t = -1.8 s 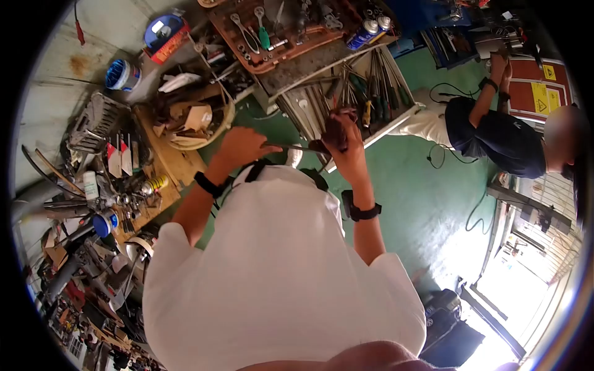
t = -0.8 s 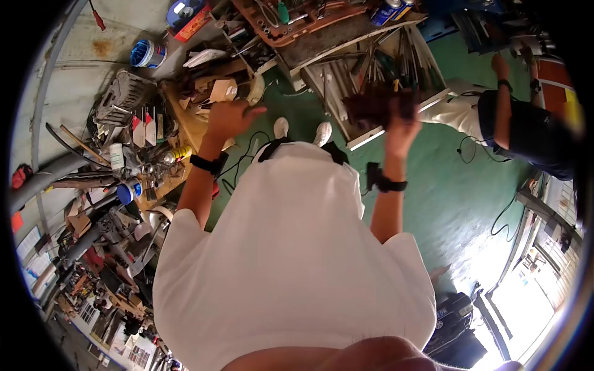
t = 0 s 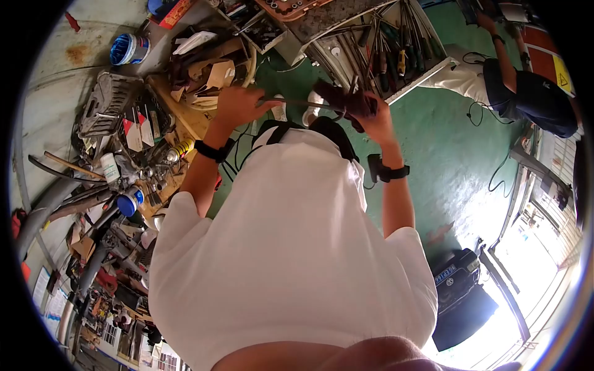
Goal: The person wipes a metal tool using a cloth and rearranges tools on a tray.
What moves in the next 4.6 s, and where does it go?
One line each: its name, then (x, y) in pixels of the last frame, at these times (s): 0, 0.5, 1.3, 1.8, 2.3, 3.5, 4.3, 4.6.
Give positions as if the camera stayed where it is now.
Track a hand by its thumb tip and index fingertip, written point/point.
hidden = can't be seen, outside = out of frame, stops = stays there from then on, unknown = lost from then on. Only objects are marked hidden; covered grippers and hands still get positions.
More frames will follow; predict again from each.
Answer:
dark maroon cloth: (348, 102) (336, 73) (348, 51) (340, 70) (338, 73) (326, 81) (316, 89) (337, 83)
metal T-handle wrench: (304, 103) (297, 77) (299, 70) (310, 72) (318, 71) (344, 70) (337, 76) (326, 85)
left hand: (279, 104)/(253, 103) (274, 86)/(254, 101) (276, 81)/(256, 96) (293, 85)/(266, 102) (306, 80)/(279, 98) (313, 86)/(302, 88) (306, 92)/(297, 98) (300, 96)/(291, 106)
right hand: (351, 109)/(358, 94) (338, 69)/(340, 72) (342, 62)/(342, 44) (351, 78)/(338, 61) (349, 74)/(341, 56) (332, 87)/(323, 67) (321, 92)/(313, 76) (341, 85)/(335, 70)

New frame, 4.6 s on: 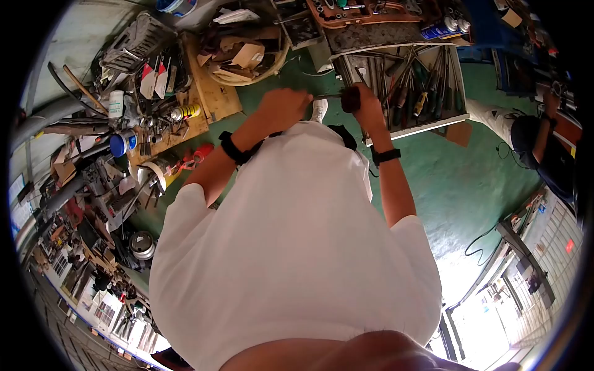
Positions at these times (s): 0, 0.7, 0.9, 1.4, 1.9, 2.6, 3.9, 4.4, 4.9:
dark maroon cloth: (350, 99) (359, 80) (333, 95) (313, 99) (378, 97) (391, 150) (390, 101) (319, 66) (259, 57)
metal T-handle wrench: (338, 96) (360, 58) (356, 65) (347, 50) (322, 51) (408, 88) hidden hidden hidden
left hand: (310, 98)/(299, 104) (345, 59)/(347, 45) (364, 64)/(360, 48) (340, 56)/(332, 49) (291, 30)/(284, 25) (415, 88)/(410, 69) (337, 89)/(336, 80) (318, 80)/(327, 60) (258, 62)/(257, 49)
right hand: (353, 103)/(352, 86) (362, 86)/(355, 73) (331, 92)/(320, 81) (316, 98)/(305, 89) (368, 104)/(378, 78) (384, 140)/(393, 140) (377, 106)/(395, 103) (327, 70)/(335, 59) (340, 45)/(345, 35)

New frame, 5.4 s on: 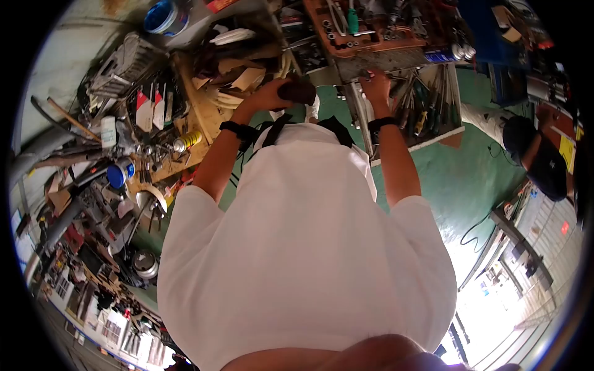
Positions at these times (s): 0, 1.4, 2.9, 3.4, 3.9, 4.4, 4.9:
dark maroon cloth: (298, 92) (339, 87) (385, 80) (392, 80) (388, 79) (380, 113) (376, 95)
small dark round metal tool: (368, 75) (339, 80) (368, 60) (370, 69) (365, 64) (363, 75) (358, 77)
left hand: (295, 106)/(294, 82) (336, 76)/(337, 68) (363, 72)/(366, 54) (370, 74)/(372, 58) (363, 70)/(365, 56) (352, 69)/(366, 57) (347, 77)/(358, 70)
right hand: (360, 78)/(366, 71) (342, 85)/(337, 78) (373, 79)/(389, 67) (390, 75)/(397, 67) (381, 73)/(390, 65) (384, 95)/(385, 86) (371, 85)/(377, 77)

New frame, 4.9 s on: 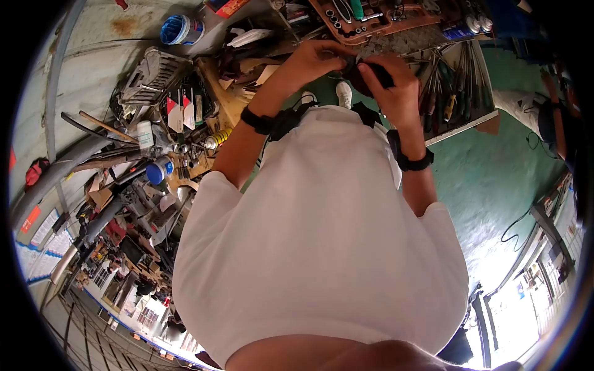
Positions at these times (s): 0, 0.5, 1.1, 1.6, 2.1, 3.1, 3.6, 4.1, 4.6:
dark maroon cloth: (371, 79) (356, 89) (354, 91) (361, 99) (367, 93) (378, 82) (383, 75) (393, 76) (382, 101)
small dark round metal tool: (352, 63) (349, 68) (346, 67) (347, 81) (355, 80) (353, 80) (358, 82) (357, 80) (370, 75)
left hand: (342, 65)/(354, 56) (343, 68)/(352, 60) (324, 77)/(331, 69) (349, 90)/(352, 66) (348, 80)/(355, 68) (353, 92)/(358, 72) (357, 93)/(361, 75) (350, 91)/(355, 73) (366, 82)/(368, 70)
right hand: (363, 69)/(369, 60) (356, 80)/(360, 71) (360, 83)/(360, 75) (354, 90)/(355, 75) (361, 86)/(362, 65) (369, 81)/(382, 71) (376, 79)/(387, 71) (383, 72)/(396, 68) (368, 92)/(376, 77)

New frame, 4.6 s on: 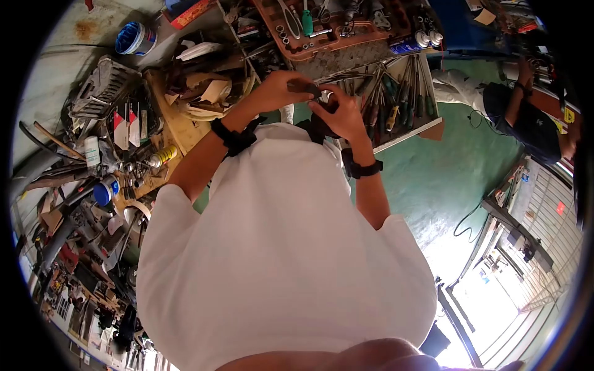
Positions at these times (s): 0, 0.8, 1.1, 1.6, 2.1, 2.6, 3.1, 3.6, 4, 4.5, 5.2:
dark maroon cloth: (325, 116) (312, 95) (309, 82) (307, 80) (271, 69) (242, 1) outside (262, 13) outside (269, 17) (282, 46)
small dark round metal tool: (314, 91) (307, 80) hidden hidden hidden hidden hidden hidden hidden hidden hidden
left hand: (310, 98)/(312, 86) (295, 110)/(303, 84) (272, 103)/(276, 85) (282, 109)/(282, 86) (281, 81)/(268, 58) (253, 9)/outside (270, 7)/outside (273, 18)/(256, 7) (262, 0)/outside (274, 24)/(270, 5) (280, 59)/(277, 36)
right hand: (311, 108)/(320, 93) (308, 85)/(314, 76) (310, 75)/(314, 66) (309, 79)/(317, 72) (311, 72)/(308, 67) (310, 60)/(311, 47) stops

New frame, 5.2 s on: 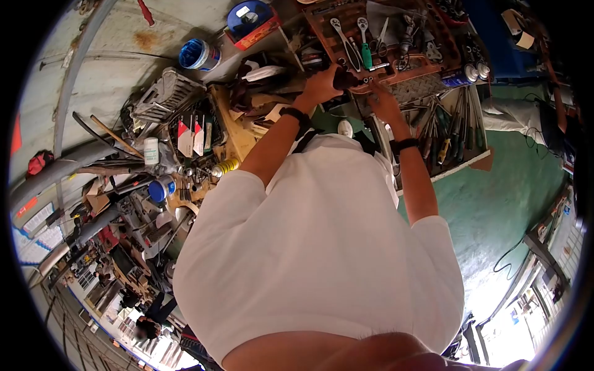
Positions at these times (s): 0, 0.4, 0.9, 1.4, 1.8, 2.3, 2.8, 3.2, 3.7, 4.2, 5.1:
dark maroon cloth: (344, 80) (345, 99) (353, 103) (353, 91) (363, 105) (374, 114) (411, 93) (395, 88) (396, 83) (392, 87) (293, 46)
left hand: (342, 92)/(339, 70) (346, 111)/(348, 89) (347, 110)/(350, 93) (353, 99)/(349, 80) (361, 113)/(360, 94) (380, 130)/(376, 99) (359, 102)/(364, 80) (358, 101)/(364, 80) (358, 100)/(364, 80) (358, 102)/(360, 82) (306, 53)/(295, 45)
right hand: (370, 98)/(370, 81) (369, 97)/(370, 81) (369, 98)/(366, 79) (368, 100)/(366, 80) (376, 103)/(372, 89) (384, 118)/(382, 98) (413, 89)/(424, 87) (389, 87)/(402, 79) (392, 84)/(400, 76) (390, 84)/(397, 78) (355, 88)/(359, 72)

